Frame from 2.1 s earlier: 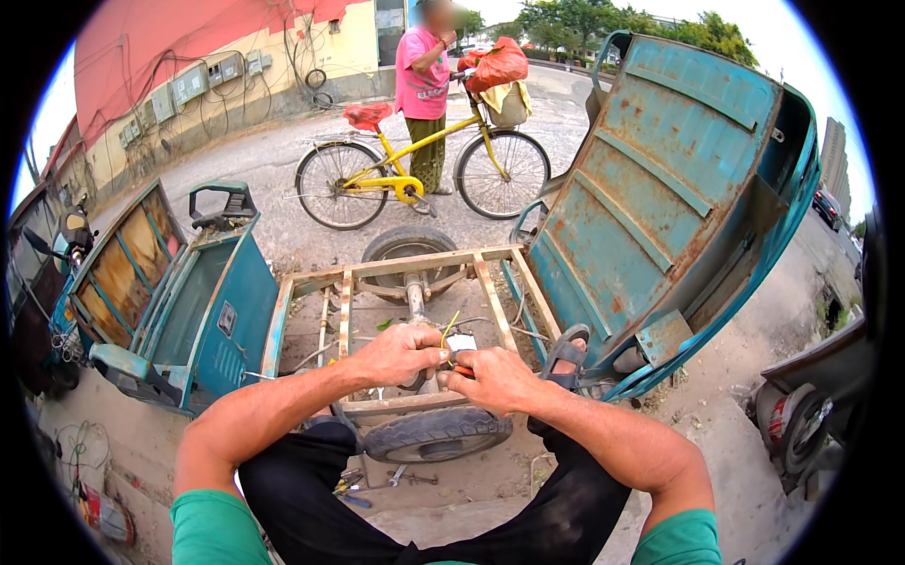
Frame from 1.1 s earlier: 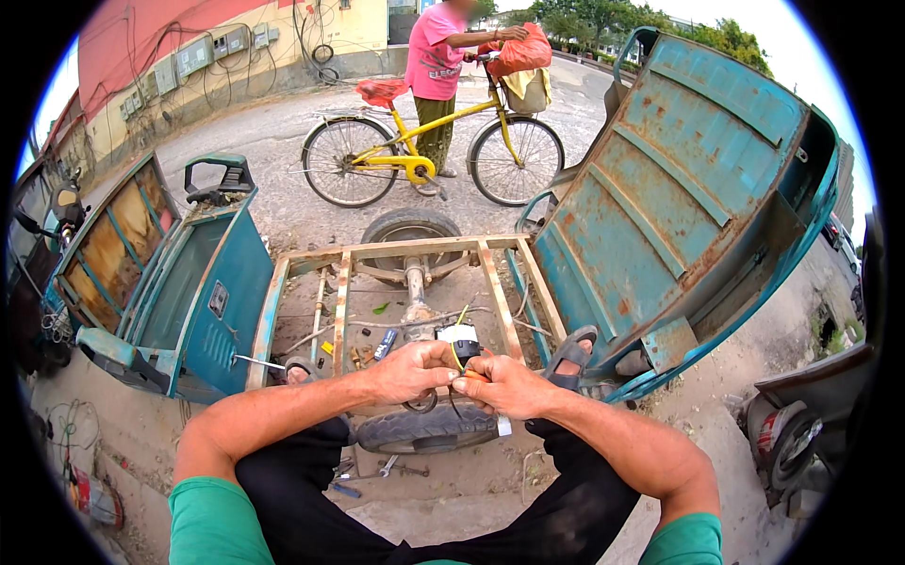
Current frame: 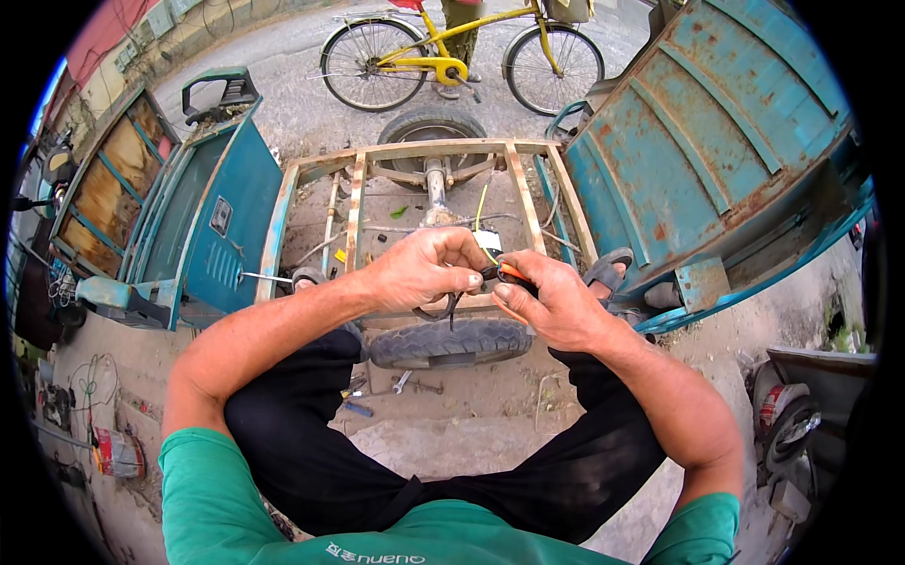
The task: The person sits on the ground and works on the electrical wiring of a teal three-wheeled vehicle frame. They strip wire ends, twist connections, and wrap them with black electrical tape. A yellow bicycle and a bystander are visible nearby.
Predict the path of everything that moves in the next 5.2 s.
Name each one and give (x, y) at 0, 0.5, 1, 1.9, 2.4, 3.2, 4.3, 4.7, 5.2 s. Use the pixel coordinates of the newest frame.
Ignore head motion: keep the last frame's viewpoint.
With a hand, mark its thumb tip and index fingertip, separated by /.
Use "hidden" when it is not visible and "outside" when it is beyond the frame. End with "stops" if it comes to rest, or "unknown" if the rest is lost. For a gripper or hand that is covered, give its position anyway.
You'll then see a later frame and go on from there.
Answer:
bundle of yellow, orange and black wires: (503, 273) (489, 275) (494, 261) (496, 274) (491, 312) (511, 322) (502, 299) (500, 298) (494, 291)
black electrical tape roll: (431, 308) (429, 298) (436, 293) (438, 300) (425, 322) (441, 325) (444, 310) (445, 312) (441, 306)
left hand: (485, 279)/(486, 268) (478, 270)/(480, 263) (480, 260)/(483, 251) (479, 262)/(485, 261) (471, 300)/(478, 294) (491, 313)/(494, 310) (492, 277)/(495, 281) (489, 278)/(493, 284) (483, 271)/(487, 274)
right hand: (500, 291)/(505, 274) (494, 286)/(498, 286) (499, 273)/(490, 246) (479, 284)/(499, 286) (562, 277)/(570, 211) unknown

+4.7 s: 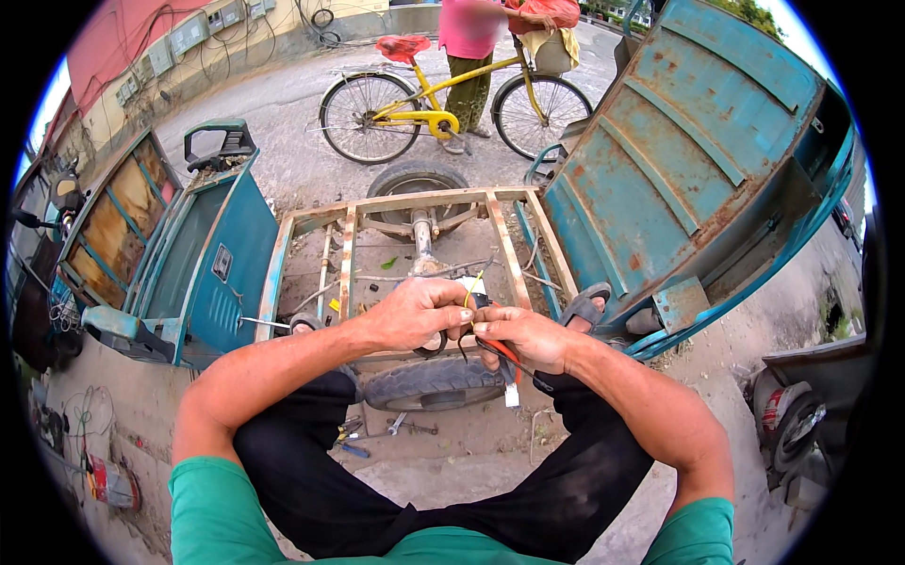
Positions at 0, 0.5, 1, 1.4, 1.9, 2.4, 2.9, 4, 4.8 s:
bundle of yellow, orange and black wires: (478, 331) (474, 325) (469, 316) (466, 315) (466, 312) (482, 305) (488, 305) (492, 305) (512, 301)
black electrical tape roll: (430, 345) (426, 340) (426, 332) (426, 333) (423, 332) (422, 314) (447, 308) (450, 309) (462, 304)
left hand: (467, 313)/(471, 319) (462, 307)/(466, 310) (463, 299)/(467, 302) (463, 299)/(465, 302) (462, 298)/(462, 302) (450, 258)/(458, 271) (432, 236)/(468, 261) (456, 294)/(461, 300) (461, 290)/(463, 305)
right hand: (476, 325)/(467, 337) (473, 326)/(474, 321) (475, 320)/(475, 325) (467, 315)/(469, 329) (464, 319)/(462, 330) (466, 315)/(484, 315) (461, 326)/(471, 319) (480, 311)/(491, 300) (489, 307)/(500, 295)

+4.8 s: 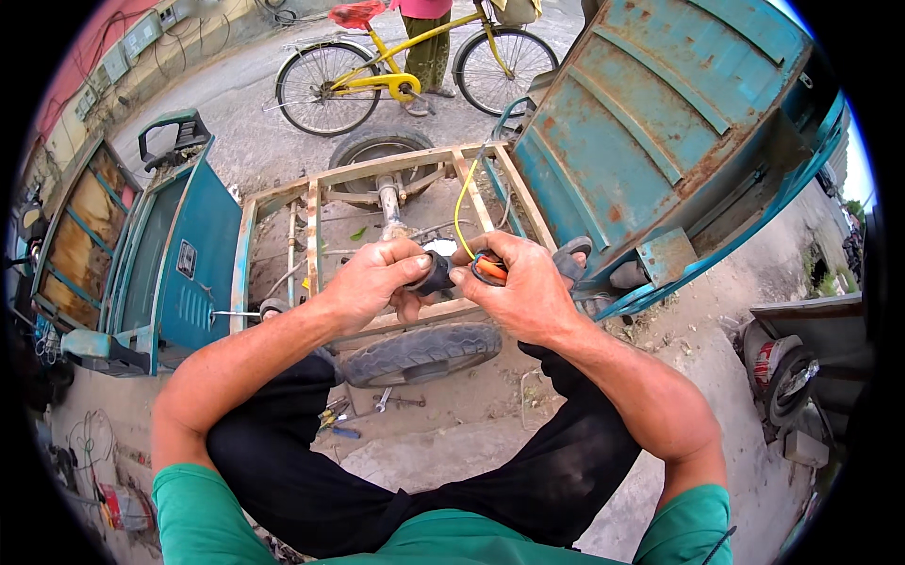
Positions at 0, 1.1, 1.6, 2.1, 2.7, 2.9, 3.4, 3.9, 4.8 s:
bundle of yellow, orange and black wires: (484, 267) (430, 282) (435, 281) (449, 277) (488, 281) (483, 283) (480, 290) (474, 289) (493, 278)
black electrical tape roll: (428, 274) (406, 296) (404, 302) (405, 297) (433, 290) (433, 292) (433, 299) (436, 303) (441, 277)
left hand: (425, 258)/(430, 275) (407, 276)/(417, 291) (415, 280)/(418, 298) (414, 281)/(417, 295) (431, 277)/(434, 295) (432, 278)/(436, 296) (438, 280)/(428, 302) (438, 285)/(433, 302) (429, 277)/(438, 246)
right hand: (457, 276)/(469, 261) (440, 300)/(452, 274) (441, 303)/(455, 272) (448, 295)/(465, 276) (466, 291)/(475, 276) (461, 294)/(467, 277) (455, 297)/(467, 284) (457, 298)/(468, 278) (459, 288)/(467, 292)

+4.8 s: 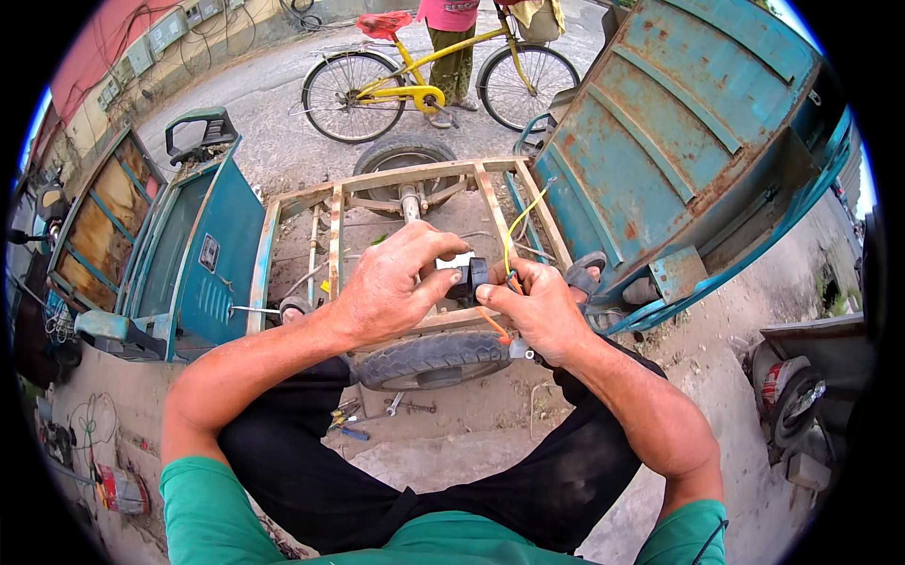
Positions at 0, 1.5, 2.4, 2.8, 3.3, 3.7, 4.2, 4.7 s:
bundle of yellow, orange and black wires: (511, 284) (502, 304) (506, 295) (501, 295) (495, 293) (477, 310) stops
black electrical tape roll: (462, 281) (467, 289) (464, 287) (472, 279) (459, 279) (435, 292) (429, 295) (419, 279)
left hand: (451, 280)/(461, 252) (451, 303)/(462, 289) (455, 280)/(447, 291) (476, 297)/(468, 295) (452, 288)/(444, 286) (445, 290)/(440, 294) (441, 282)/(438, 298) (427, 266)/(428, 287)
right hand: (479, 292)/(486, 297) (472, 318)/(484, 321) (476, 303)/(487, 310) (474, 305)/(484, 295) (482, 307)/(481, 284) (470, 326)/(469, 299) stops

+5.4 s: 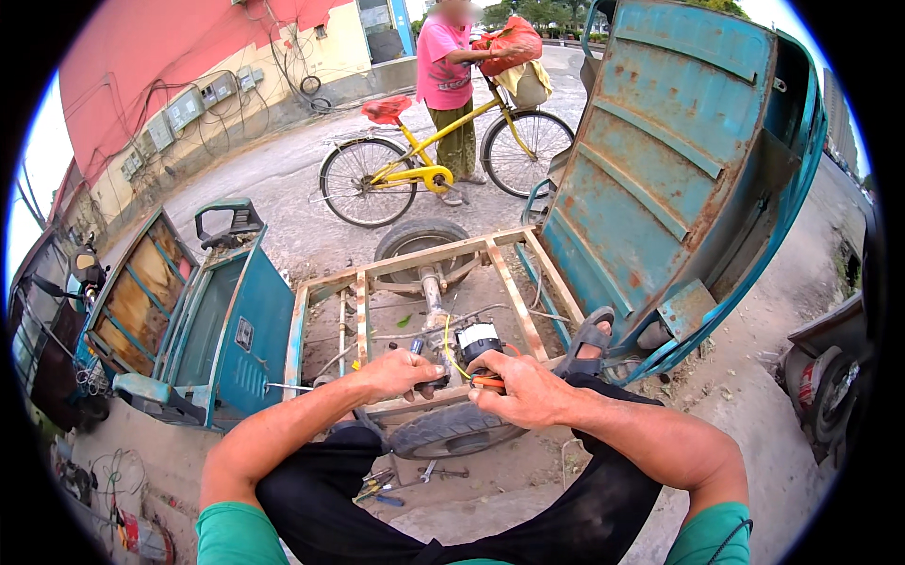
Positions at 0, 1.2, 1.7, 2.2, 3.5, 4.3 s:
bundle of yellow, orange and black wires: (481, 381) (472, 381) (469, 374) (470, 374) (487, 349) (490, 350)
left hand: (441, 370)/(438, 386) (436, 377)/(436, 387) (437, 374)/(429, 390) (436, 372)/(428, 387) (436, 387)/(435, 393) (434, 388)/(424, 395)
right hand: (477, 395)/(478, 370) (465, 395)/(465, 375) (464, 386)/(467, 366) (464, 388)/(468, 366) (479, 361)/(485, 344) (481, 363)/(485, 342)

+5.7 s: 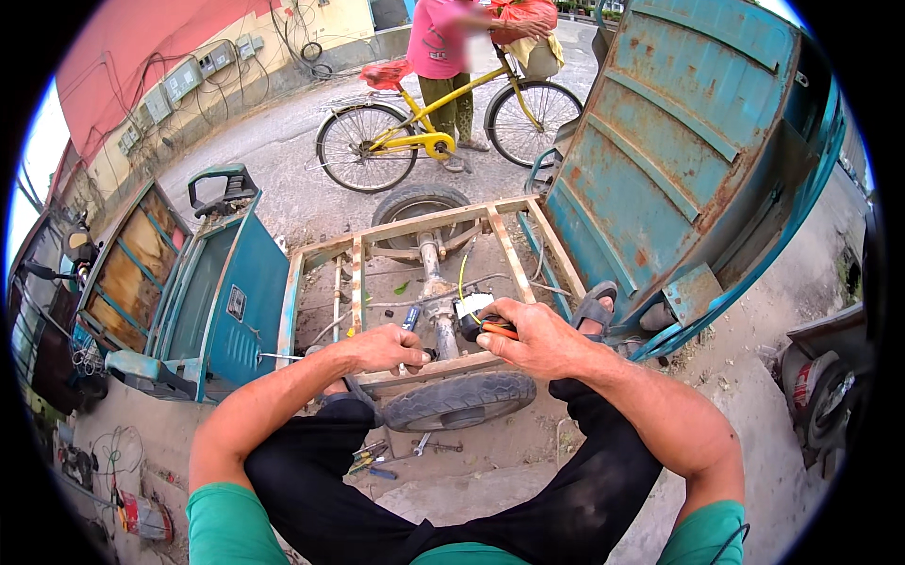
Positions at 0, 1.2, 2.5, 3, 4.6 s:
black electrical tape roll: (421, 357) (420, 361) (506, 235) (409, 219) (437, 315)
left hand: (427, 359)/(416, 367) (429, 361)/(419, 367) (512, 257)/(490, 242) (419, 234)/(406, 237) (442, 321)/(442, 319)
right hand: (481, 342)/(489, 322) (479, 346)/(485, 324) (480, 355)/(485, 333) (482, 351)/(485, 331) (478, 321)/(491, 298)

